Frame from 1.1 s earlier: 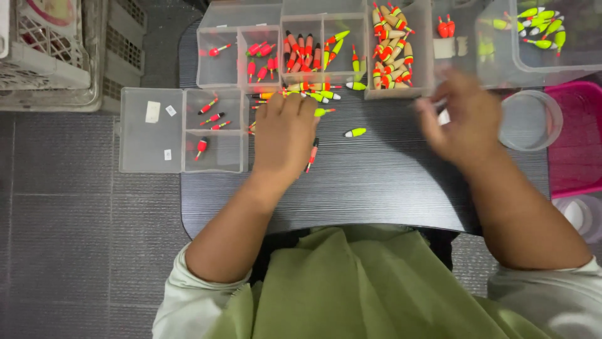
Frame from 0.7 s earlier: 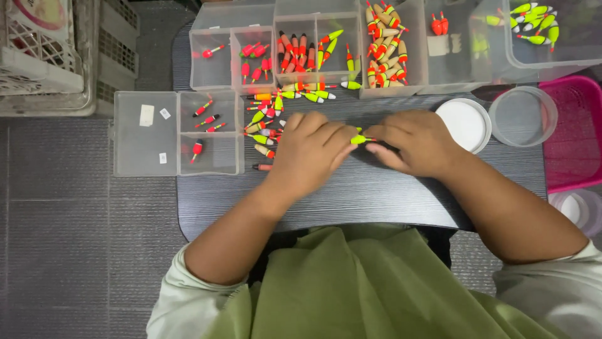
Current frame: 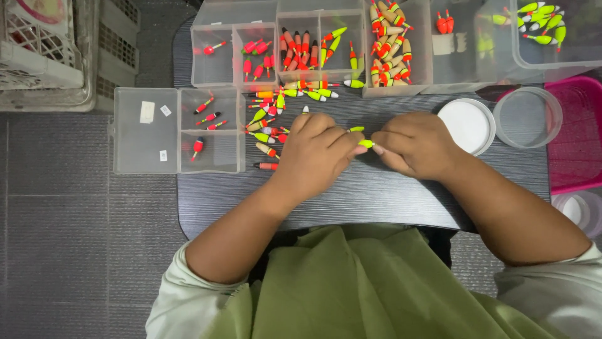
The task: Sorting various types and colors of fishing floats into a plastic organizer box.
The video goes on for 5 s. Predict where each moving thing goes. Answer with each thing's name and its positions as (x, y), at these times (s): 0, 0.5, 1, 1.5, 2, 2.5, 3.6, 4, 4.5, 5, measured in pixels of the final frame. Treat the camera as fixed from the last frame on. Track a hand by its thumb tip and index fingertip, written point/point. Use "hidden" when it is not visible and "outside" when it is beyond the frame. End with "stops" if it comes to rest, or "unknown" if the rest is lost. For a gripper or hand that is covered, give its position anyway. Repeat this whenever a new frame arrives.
neon yellow float with white tip: (315, 95) (315, 95) (315, 95) (315, 95) (315, 95) (315, 95) (321, 112) (362, 138) (368, 132) (368, 135)
tan wooden float with orange band: (318, 85) (318, 85) (318, 85) (318, 85) (318, 85) (318, 85) (318, 85) (296, 96) stops
left hand: (367, 146)/(361, 134) (370, 148)/(365, 135) (367, 143)/(363, 135) (366, 141)/(362, 132) (363, 141)/(361, 128) (362, 140)/(361, 129) (307, 114)/(319, 98) (362, 143)/(363, 123) (357, 138)/(356, 131) (358, 137)/(351, 135)
right hand: (378, 146)/(373, 139) (378, 140)/(371, 143) (379, 137)/(369, 140) (379, 136)/(370, 140) (381, 135)/(373, 139) (379, 137)/(373, 137) (401, 119)/(396, 97) (368, 143)/(370, 127) (372, 134)/(374, 125) (368, 139)/(372, 126)

